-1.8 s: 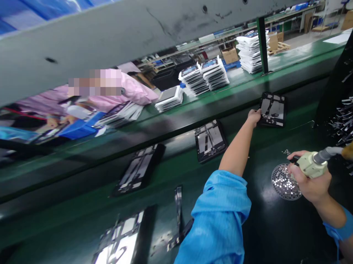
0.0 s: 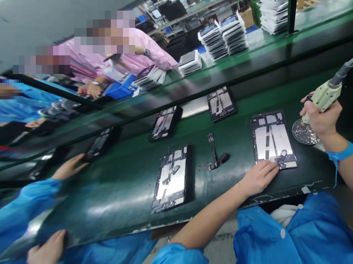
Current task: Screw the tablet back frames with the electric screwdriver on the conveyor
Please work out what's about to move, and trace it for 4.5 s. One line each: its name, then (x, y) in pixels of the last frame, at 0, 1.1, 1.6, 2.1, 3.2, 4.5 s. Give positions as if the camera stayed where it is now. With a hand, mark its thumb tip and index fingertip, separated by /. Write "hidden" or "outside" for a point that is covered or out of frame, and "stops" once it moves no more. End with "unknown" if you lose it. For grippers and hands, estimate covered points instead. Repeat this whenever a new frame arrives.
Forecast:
pale green electric screwdriver: (324, 97) (317, 96) (313, 97) (310, 101) (288, 123) (316, 96)
black and silver tablet frame: (273, 140) (269, 126) (268, 125) stops
left hand: (273, 175)/(280, 168) (273, 151)/(277, 148) (273, 151)/(277, 148) (275, 149)/(278, 145) stops
right hand: (304, 103)/(307, 98) (298, 102)/(303, 96) (296, 103)/(300, 97) (297, 103)/(301, 97) (273, 130)/(276, 120) (304, 97)/(311, 91)

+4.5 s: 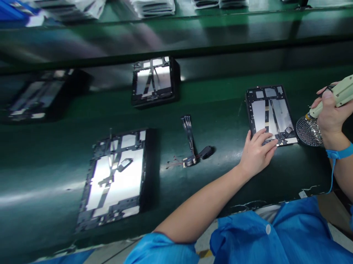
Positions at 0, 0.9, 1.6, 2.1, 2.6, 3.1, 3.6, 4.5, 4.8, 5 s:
pale green electric screwdriver: (339, 95) (308, 126) (310, 131) (318, 129) (329, 126) (348, 117) (331, 139) (310, 147) stops
left hand: (274, 147)/(277, 142) (277, 151)/(277, 140) (272, 151)/(276, 144) (275, 152)/(274, 153) (273, 151)/(273, 153) (274, 152)/(275, 154) (289, 162)/(281, 157) (288, 158)/(283, 155) stops
right hand: (323, 93)/(332, 88) (282, 133)/(286, 120) (291, 137)/(297, 122) (301, 132)/(308, 116) (320, 121)/(327, 108) (333, 111)/(342, 100) (324, 138)/(324, 120) (305, 153)/(308, 131) (305, 152)/(307, 130) (308, 151)/(309, 128)

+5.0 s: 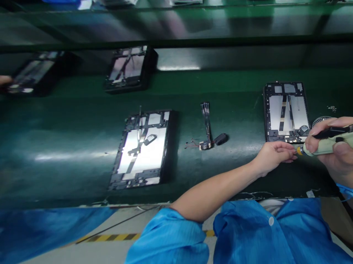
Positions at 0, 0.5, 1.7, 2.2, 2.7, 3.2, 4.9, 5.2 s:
pale green electric screwdriver: (333, 142) (328, 127) (323, 124) (322, 124) (322, 126) outside outside outside
black and silver tablet frame: (286, 112) (286, 112) (286, 112) (286, 112) (286, 112) (287, 110) (246, 64) (246, 64)
black and silver tablet frame: hidden hidden hidden hidden hidden outside (343, 59) (342, 69)
left hand: (300, 155)/(294, 151) (298, 168)/(300, 168) (300, 169)/(301, 171) (300, 169)/(301, 171) (298, 165)/(300, 167) (280, 136)/(283, 128) (328, 56)/(319, 58) unknown
right hand: (329, 148)/(335, 125) (313, 128)/(321, 112) (308, 124)/(314, 111) (308, 124)/(314, 111) (303, 128)/(309, 116) outside outside outside

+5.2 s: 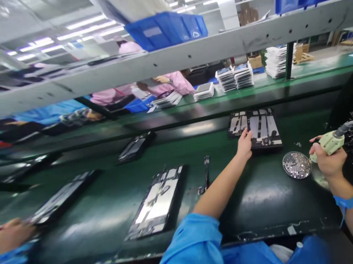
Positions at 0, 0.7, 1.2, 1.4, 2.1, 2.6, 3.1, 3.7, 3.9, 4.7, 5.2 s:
pale green electric screwdriver: (330, 143) (304, 139) (302, 142) (301, 140) (302, 140) (306, 138) (302, 141) (299, 141) (299, 141) (271, 159) (272, 156)
black and silver tablet frame: (289, 118) (248, 181) (254, 181) (255, 180) (257, 178) (254, 171) (252, 157) (252, 156) (251, 156) (251, 154) (250, 153)
right hand: (311, 144)/(313, 141) (289, 143)/(292, 139) (288, 143)/(292, 140) (288, 143)/(291, 141) (288, 142)/(292, 140) (291, 142)/(294, 137) (290, 143)/(293, 138) (288, 141)/(291, 137) (289, 142)/(293, 137) (262, 160)/(263, 155) (260, 162)/(262, 155)

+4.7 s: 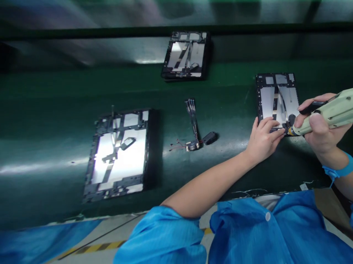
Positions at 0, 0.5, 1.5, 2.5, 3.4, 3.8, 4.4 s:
pale green electric screwdriver: (329, 115) (332, 111) (351, 92) (322, 115) (317, 117) stops
right hand: (304, 116)/(309, 107) (298, 117)/(307, 107) (335, 89)/(345, 82) (299, 115)/(306, 104) stops

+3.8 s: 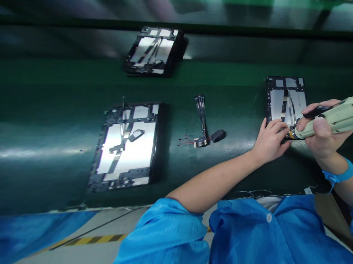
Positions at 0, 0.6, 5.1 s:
black and silver tablet frame: (287, 106) (286, 106) (262, 38)
black and silver tablet frame: (126, 146) (126, 146) (286, 134)
left hand: (290, 141)/(290, 132) (290, 141)/(291, 132) (279, 153)/(281, 150)

